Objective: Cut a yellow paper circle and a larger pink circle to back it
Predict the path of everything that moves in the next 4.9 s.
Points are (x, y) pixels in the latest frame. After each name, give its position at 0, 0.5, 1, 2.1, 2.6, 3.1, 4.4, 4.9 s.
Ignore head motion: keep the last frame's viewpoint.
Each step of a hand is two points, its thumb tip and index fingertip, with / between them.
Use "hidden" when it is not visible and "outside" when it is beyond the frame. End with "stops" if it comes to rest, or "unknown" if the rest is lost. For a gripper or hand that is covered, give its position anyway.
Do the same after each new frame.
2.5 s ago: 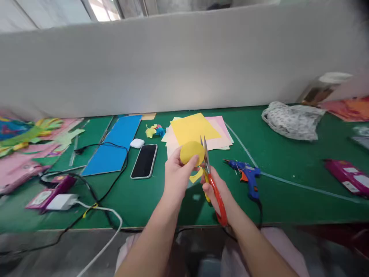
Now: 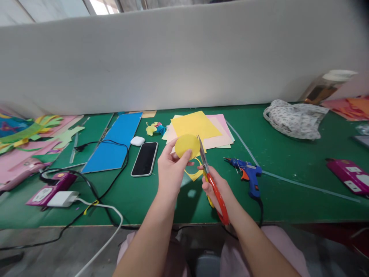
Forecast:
left hand: (193, 150)/(182, 138) (190, 148)/(179, 137) (188, 148)/(176, 136) (184, 146)/(173, 135) (192, 151)/(182, 139) (192, 150)/(184, 140) (193, 152)/(184, 137) (190, 151)/(180, 135)

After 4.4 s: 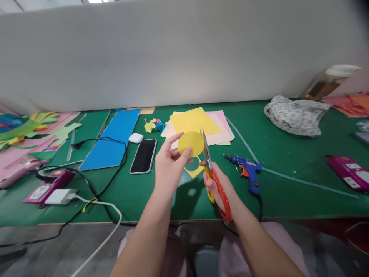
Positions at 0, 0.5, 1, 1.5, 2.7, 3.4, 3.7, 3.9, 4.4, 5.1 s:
yellow paper circle: (191, 144) (190, 143) (188, 143) (186, 143) (212, 166) (209, 169) (212, 165) (202, 156) (191, 152) (193, 153)
scissors with red and yellow handles: (211, 173) (211, 173) (210, 174) (210, 174) (235, 167) (235, 166) (239, 165) (233, 164) (212, 176) (212, 177)
left hand: (192, 149)/(183, 134) (190, 147)/(179, 132) (188, 145)/(177, 132) (186, 145)/(175, 131) (207, 164)/(206, 139) (208, 163)/(204, 168) (216, 162)/(211, 167) (205, 152)/(203, 158) (193, 150)/(192, 146) (195, 150)/(194, 149)
right hand: (204, 178)/(198, 165) (203, 178)/(198, 166) (204, 178)/(198, 169) (203, 179)/(198, 170) (219, 167)/(220, 153) (217, 166)/(222, 151) (219, 164)/(227, 153) (220, 164)/(222, 154) (204, 188)/(201, 163) (205, 187)/(200, 165)

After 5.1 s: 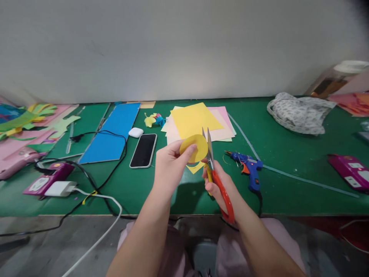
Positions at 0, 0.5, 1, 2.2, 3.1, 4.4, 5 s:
yellow paper circle: (194, 148) (194, 148) (192, 148) (185, 145) (181, 144) (177, 143) (175, 143)
left hand: (196, 145)/(195, 144) (197, 145)/(195, 144) (196, 144)/(193, 140) (189, 141)/(185, 135) (184, 141)/(179, 132) (180, 138)/(175, 130) (178, 138)/(173, 129)
right hand: (206, 183)/(201, 161) (208, 182)/(201, 163) (205, 184)/(199, 167) (204, 186)/(198, 172) (201, 186)/(197, 173) (201, 189)/(197, 176) (201, 190)/(197, 177)

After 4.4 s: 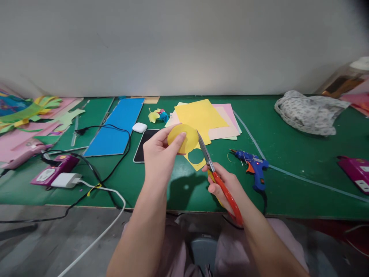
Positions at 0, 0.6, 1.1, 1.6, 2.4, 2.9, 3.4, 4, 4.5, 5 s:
yellow paper circle: (183, 138) (182, 138) (180, 138) (180, 138) (221, 155) (214, 155) (195, 139) (207, 145) (203, 145) (204, 145)
scissors with red and yellow handles: (213, 174) (213, 174) (212, 174) (215, 173) (250, 162) (240, 159) (224, 166) (225, 168) (222, 169) (222, 169)
left hand: (186, 134)/(181, 125) (185, 133)/(180, 124) (183, 132)/(177, 123) (182, 131)/(180, 130) (214, 160)/(227, 160) (218, 151)/(216, 149) (196, 136)/(194, 133) (212, 145)/(209, 141) (210, 145)/(205, 135) (209, 145)/(205, 137)
right hand: (208, 187)/(202, 173) (208, 187)/(202, 174) (206, 188)/(203, 175) (217, 185)/(203, 170) (231, 159)/(235, 148) (224, 160)/(227, 148) (211, 172)/(215, 149) (220, 180)/(213, 153) (216, 180)/(211, 154) (216, 180)/(211, 154)

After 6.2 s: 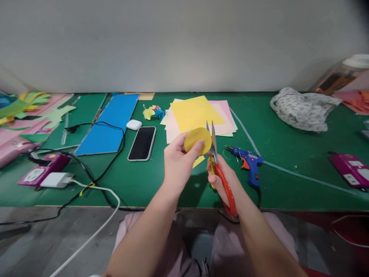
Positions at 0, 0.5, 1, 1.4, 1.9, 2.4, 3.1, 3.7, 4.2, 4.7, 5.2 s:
yellow paper circle: (198, 142) (198, 142) (197, 141) (195, 140) (194, 138) (192, 137) (189, 136) (186, 134) (184, 134) (182, 133) (193, 137)
left hand: (204, 141)/(200, 134) (204, 141)/(200, 133) (202, 140)/(192, 124) (202, 140)/(190, 122) (200, 138)/(186, 120) (198, 137)/(184, 120) (195, 135)/(181, 119) (191, 133)/(177, 117) (188, 133)/(174, 117) (185, 131)/(172, 117) (197, 137)/(192, 131)
right hand: (210, 175)/(205, 153) (208, 174)/(204, 155) (209, 173)/(203, 157) (209, 174)/(202, 159) (209, 176)/(202, 161) (208, 175)/(202, 163) (205, 175)/(202, 166) (202, 176)/(201, 167) (200, 176)/(201, 167) (200, 177)/(202, 170) (214, 177)/(205, 154)

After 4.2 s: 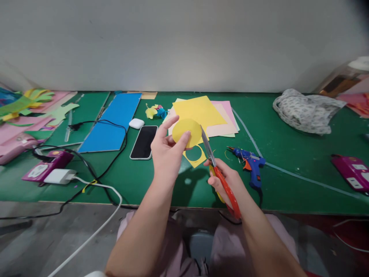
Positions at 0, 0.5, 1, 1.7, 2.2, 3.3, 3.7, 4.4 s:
yellow paper circle: (187, 133) (185, 133) (196, 137) (205, 141) (204, 141) (203, 140) (203, 140) (199, 138)
scissors with red and yellow handles: (214, 168) (214, 168) (219, 167) stops
left hand: (191, 132)/(177, 117) (188, 131)/(176, 117) (200, 137)/(195, 131) (209, 141)/(206, 139) (209, 141)/(206, 139) (209, 141)/(206, 138) (208, 140)/(204, 136) (204, 138)/(197, 129)
right hand: (202, 176)/(203, 167) (202, 177)/(204, 170) (217, 177)/(207, 154) (217, 175)/(210, 152) (216, 176)/(209, 152) (210, 171)/(208, 153) (214, 171)/(207, 155) (212, 171)/(205, 159)

